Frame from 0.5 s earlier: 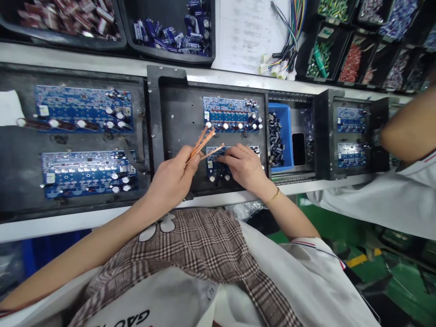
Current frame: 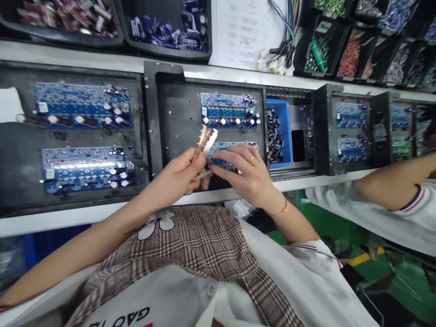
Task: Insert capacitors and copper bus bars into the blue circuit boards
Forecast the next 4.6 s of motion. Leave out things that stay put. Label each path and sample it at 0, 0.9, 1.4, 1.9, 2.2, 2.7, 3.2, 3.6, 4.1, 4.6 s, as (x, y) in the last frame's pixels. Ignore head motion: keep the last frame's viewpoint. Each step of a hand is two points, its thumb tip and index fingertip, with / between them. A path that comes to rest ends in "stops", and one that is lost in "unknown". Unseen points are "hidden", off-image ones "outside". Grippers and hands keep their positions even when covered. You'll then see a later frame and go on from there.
bunch of copper bus bars: (206, 144) (187, 136) outside outside outside outside (163, 140) (87, 136) outside hidden
single copper bus bar: (221, 163) (227, 160) (226, 163) (226, 163) (226, 163) (226, 163) (226, 163) (216, 168) (86, 167) (93, 164)
single copper bus bar: (225, 109) (225, 109) (225, 109) (225, 109) (225, 109) (225, 109) (225, 109) (209, 97) (69, 97) (78, 95)
black tray with two blue circuit boards: (206, 134) (206, 134) (206, 134) (206, 134) (211, 142) (215, 142) (214, 138) (191, 140) (36, 142) (43, 138)
left hand: (207, 157)/(207, 165) (185, 155)/(186, 155) outside (1, 130)/(9, 117) outside (21, 123)/outside (167, 152)/(149, 149) (87, 153)/(79, 161) outside unknown
right hand: (226, 170)/(213, 167) (242, 165)/(229, 167) (256, 163)/(247, 155) (270, 153)/(276, 140) (265, 149)/(270, 141) (265, 149)/(269, 141) (268, 147)/(269, 139) (257, 162)/(269, 136) (117, 169)/(126, 128) (297, 140)/(328, 128)

